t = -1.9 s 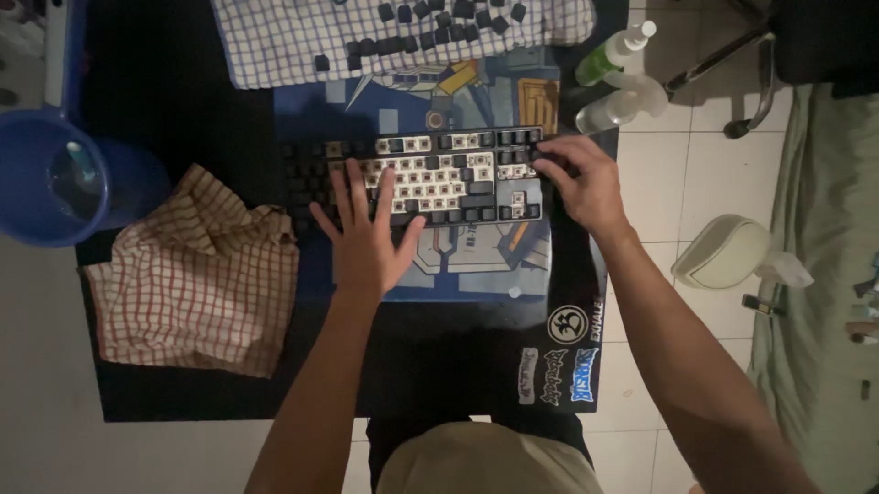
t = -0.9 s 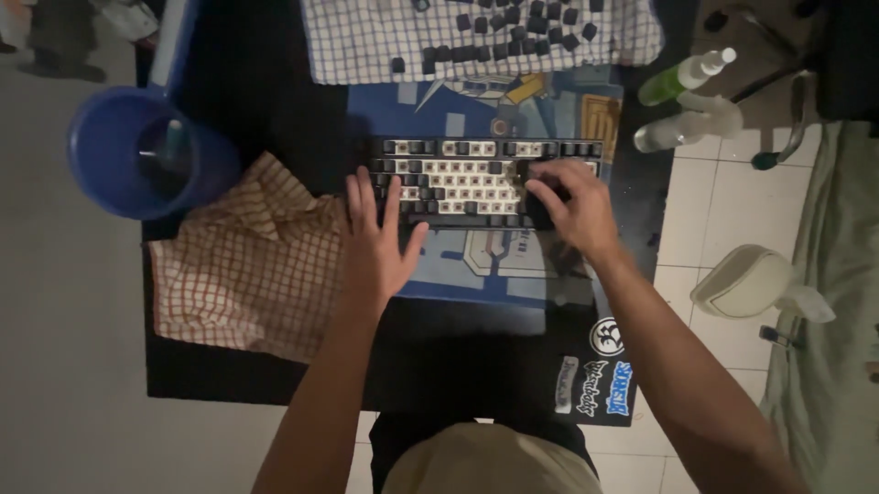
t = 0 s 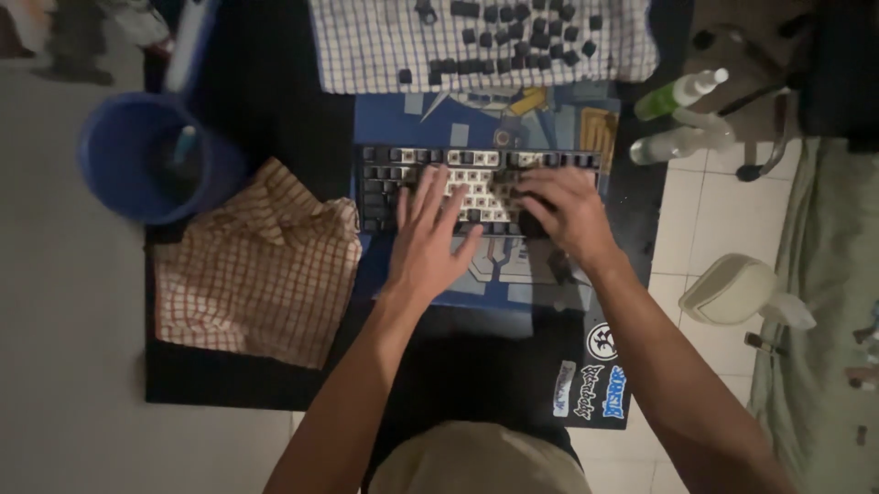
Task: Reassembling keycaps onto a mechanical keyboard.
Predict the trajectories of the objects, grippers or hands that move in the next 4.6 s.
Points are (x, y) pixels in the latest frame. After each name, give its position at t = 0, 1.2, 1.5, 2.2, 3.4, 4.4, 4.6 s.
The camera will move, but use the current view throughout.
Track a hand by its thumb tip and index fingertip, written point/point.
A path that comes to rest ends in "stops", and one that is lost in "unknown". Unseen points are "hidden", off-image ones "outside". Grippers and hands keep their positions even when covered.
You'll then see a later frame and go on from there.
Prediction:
small black keycap: (514, 188) (680, 323) (679, 311) (637, 287) (621, 274) (584, 227) (559, 215)
left hand: (477, 228)/(463, 186) (687, 373)/(695, 330) (692, 365)/(699, 328) (646, 318)/(654, 318) (626, 306)/(617, 303) (478, 257)/(453, 209) (464, 251)/(441, 206)
right hand: (524, 202)/(524, 186) (701, 394)/(748, 366) (692, 367)/(746, 357) (662, 332)/(679, 309) (644, 324)/(655, 287) (587, 245)/(600, 220) (566, 225)/(572, 204)

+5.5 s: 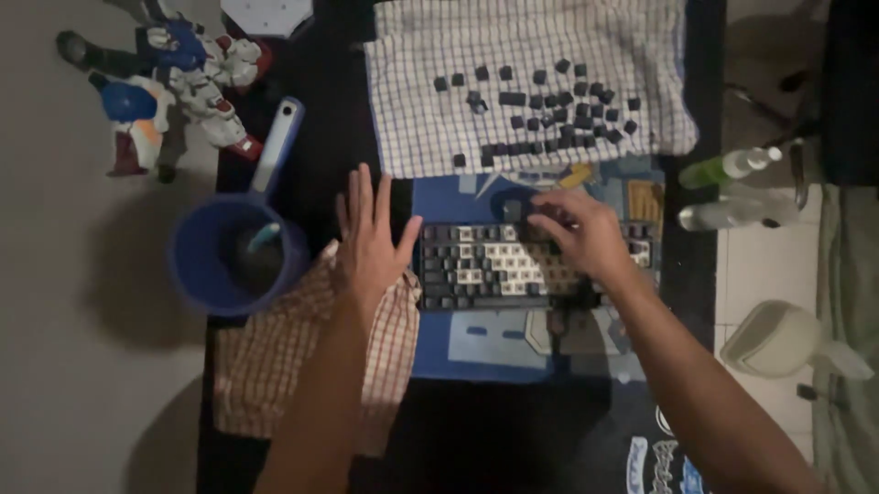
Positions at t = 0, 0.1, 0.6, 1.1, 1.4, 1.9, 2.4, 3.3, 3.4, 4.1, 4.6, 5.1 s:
small black keycap: (530, 209) (514, 182) (469, 153) stops
small black keycap: hidden hidden hidden (522, 123) (512, 171) (509, 272) (494, 297) (517, 285) (523, 280) (525, 293) (537, 288) (525, 279)
left hand: (418, 217)/(384, 174) (408, 202)/(375, 161) (412, 208)/(377, 162) (412, 207)/(377, 160) (412, 212)/(377, 166) (424, 225)/(385, 173) (425, 226)/(384, 179) (423, 230)/(388, 184) (426, 227)/(388, 183) (483, 288)/(440, 211) (496, 286)/(438, 215) (427, 243)/(418, 213)
right hand: (535, 221)/(538, 200) (516, 191)/(521, 171) (474, 158)/(475, 134) (516, 136)/(521, 114) (521, 181)/(527, 162) (511, 286)/(519, 266) (498, 314)/(502, 293) (517, 296)/(523, 279) (522, 292)/(534, 273) (530, 308)/(532, 286) (542, 304)/(547, 285) (528, 292)/(535, 262)

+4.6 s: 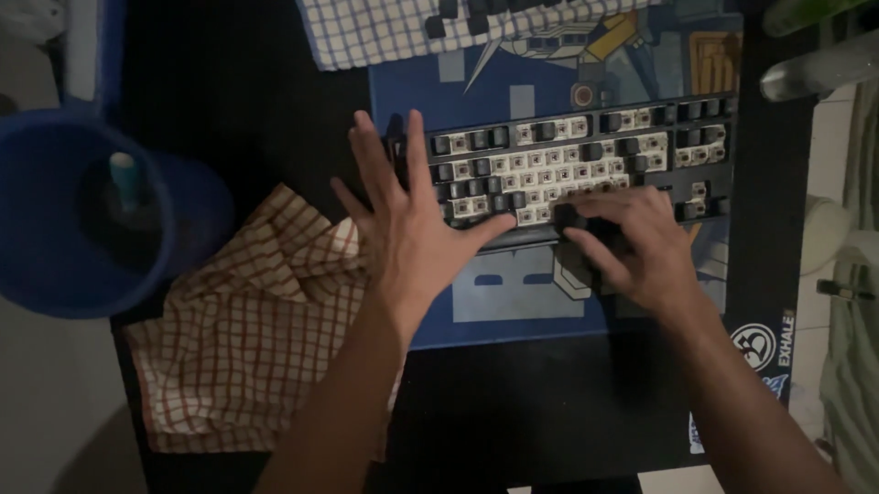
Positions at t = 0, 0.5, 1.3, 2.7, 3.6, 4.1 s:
small black keycap: (564, 215) (550, 205) (532, 186) (526, 196) (525, 190) (548, 132)
left hand: (507, 218)/(411, 118) (399, 164)/(379, 117) (375, 132)/(345, 94) (376, 134)/(340, 94) (377, 133)/(340, 93) (387, 137)/(338, 71)
right hand: (573, 238)/(581, 210) (553, 223)/(565, 178) (541, 203)/(549, 180) (538, 216)/(536, 192) (542, 210)/(531, 190) (563, 154)/(558, 125)

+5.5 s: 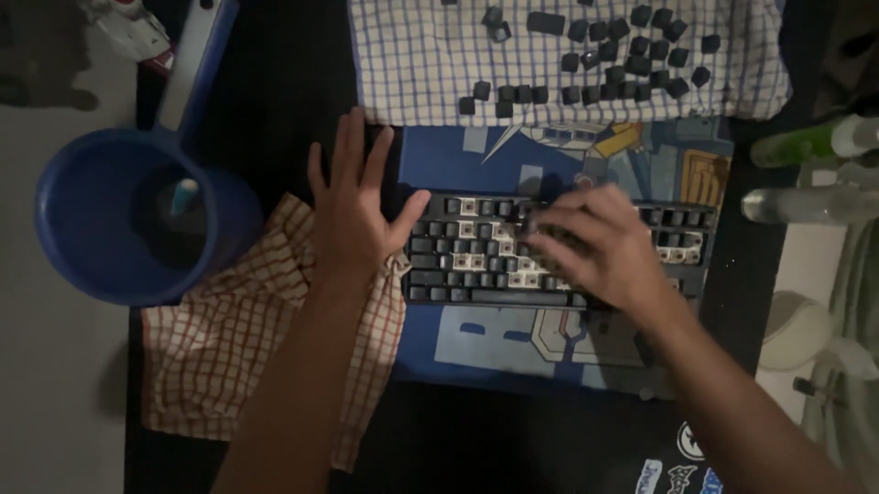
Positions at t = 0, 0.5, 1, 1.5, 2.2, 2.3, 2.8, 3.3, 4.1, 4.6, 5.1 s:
small black keycap: (526, 228) (514, 249) (511, 249) stops
small black keycap: hidden hidden hidden hidden hidden hidden hidden hidden hidden (674, 31) (633, 10)
left hand: (423, 193)/(384, 133) (423, 191)/(383, 138) (422, 192)/(382, 139) (421, 191)/(381, 139) (420, 187)/(382, 134) (419, 187)/(381, 132) (419, 183)/(381, 115) (420, 176)/(385, 113) (469, 47)/outside (470, 71)/(470, 30) (470, 66)/(474, 18)
right hand: (534, 246)/(538, 221) (521, 268)/(519, 240) (519, 267)/(516, 242) (520, 258)/(521, 241) (533, 259)/(531, 238) (534, 257)/(534, 236) (577, 120)/(583, 102) (566, 109)/(573, 78) (605, 78)/(614, 52) (681, 39)/(692, 20) (650, 18)/(647, 3)

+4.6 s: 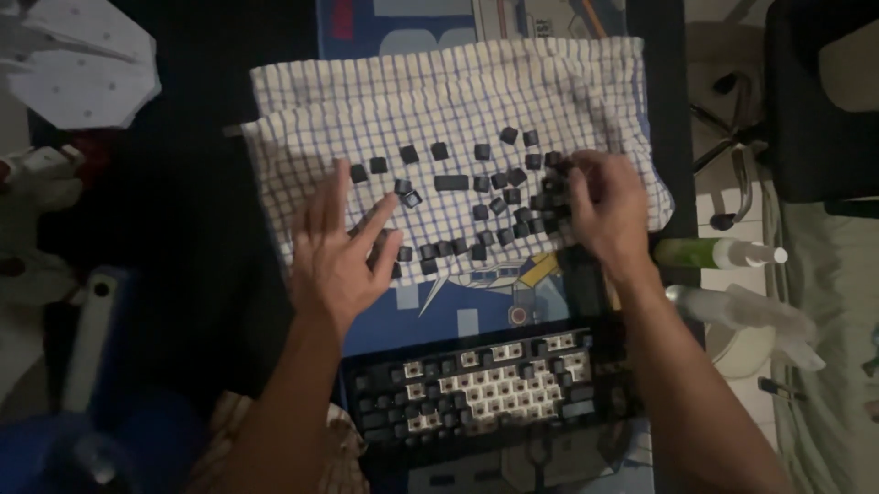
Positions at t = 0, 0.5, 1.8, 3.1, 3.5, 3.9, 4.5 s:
small black keycap: (567, 167) (526, 153) (548, 383) (519, 438) (526, 424) (527, 434) (518, 433)
left hand: (394, 235)/(386, 199) (393, 234)/(386, 198) (433, 364)/(424, 349) (456, 440)/(430, 393) (432, 424)/(424, 389) (407, 433)/(408, 390) (430, 435)/(412, 393)
right hand: (575, 173)/(580, 157) (545, 153)/(539, 142) (565, 379)/(555, 357) (532, 426)/(521, 404) (541, 412)/(537, 391) (533, 426)/(529, 398) (522, 425)/(523, 398)

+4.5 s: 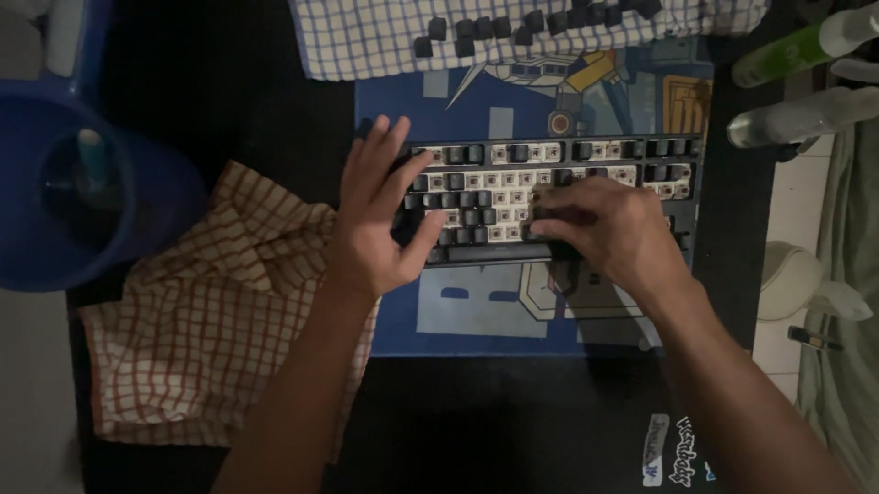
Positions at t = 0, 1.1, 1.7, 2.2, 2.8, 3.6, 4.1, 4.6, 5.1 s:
small black keycap: hidden hidden hidden (640, 25) (549, 208) (547, 212) (548, 206) (547, 199) (547, 199)
left hand: (440, 212)/(428, 156) (426, 207)/(413, 154) (366, 109)/(359, 67) (371, 104)/(366, 56) (378, 105)/(368, 65) (377, 103)/(366, 63) (374, 97)/(362, 53) (387, 97)/(368, 30) (383, 92)/(359, 31)
right hand: (539, 228)/(545, 202) (543, 218)/(545, 201) (615, 97)/(610, 64) (634, 44)/(634, 18) (554, 223)/(551, 197) (552, 227)/(551, 217) (568, 217)/(570, 204) (641, 56)/(640, 23) outside

